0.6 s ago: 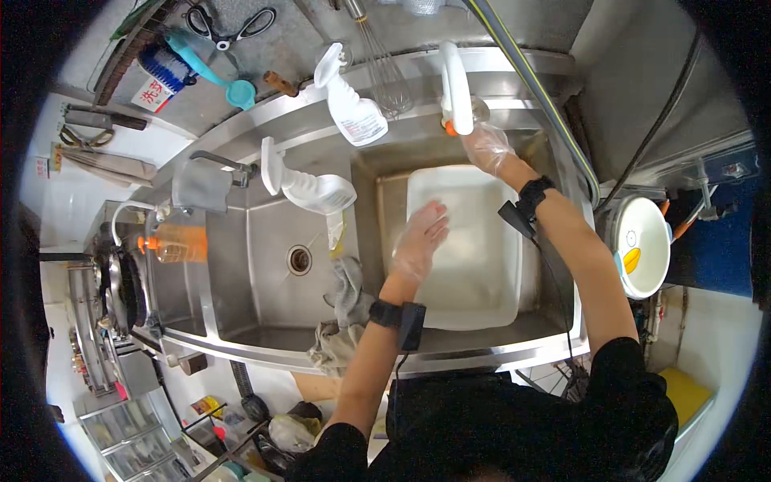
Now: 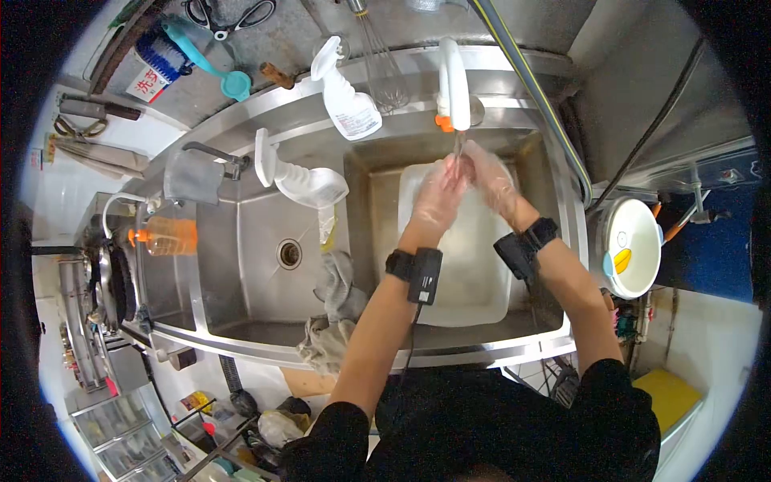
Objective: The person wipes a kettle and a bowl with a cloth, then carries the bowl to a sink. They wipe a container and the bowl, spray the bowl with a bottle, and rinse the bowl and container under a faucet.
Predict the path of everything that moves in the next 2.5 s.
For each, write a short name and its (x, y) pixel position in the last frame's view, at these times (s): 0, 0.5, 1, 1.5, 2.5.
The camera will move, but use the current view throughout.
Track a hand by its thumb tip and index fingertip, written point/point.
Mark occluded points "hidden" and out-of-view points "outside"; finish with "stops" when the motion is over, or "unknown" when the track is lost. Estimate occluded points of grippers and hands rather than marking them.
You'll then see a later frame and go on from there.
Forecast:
left hand: (450, 167)/(461, 163) (452, 167)/(451, 169) (451, 187)/(447, 179) (451, 183)/(450, 176) (456, 165)/(461, 169)
right hand: (465, 151)/(456, 158) (445, 166)/(436, 171) (435, 181)/(434, 183) (445, 180)/(439, 180) (436, 124)/(442, 112)

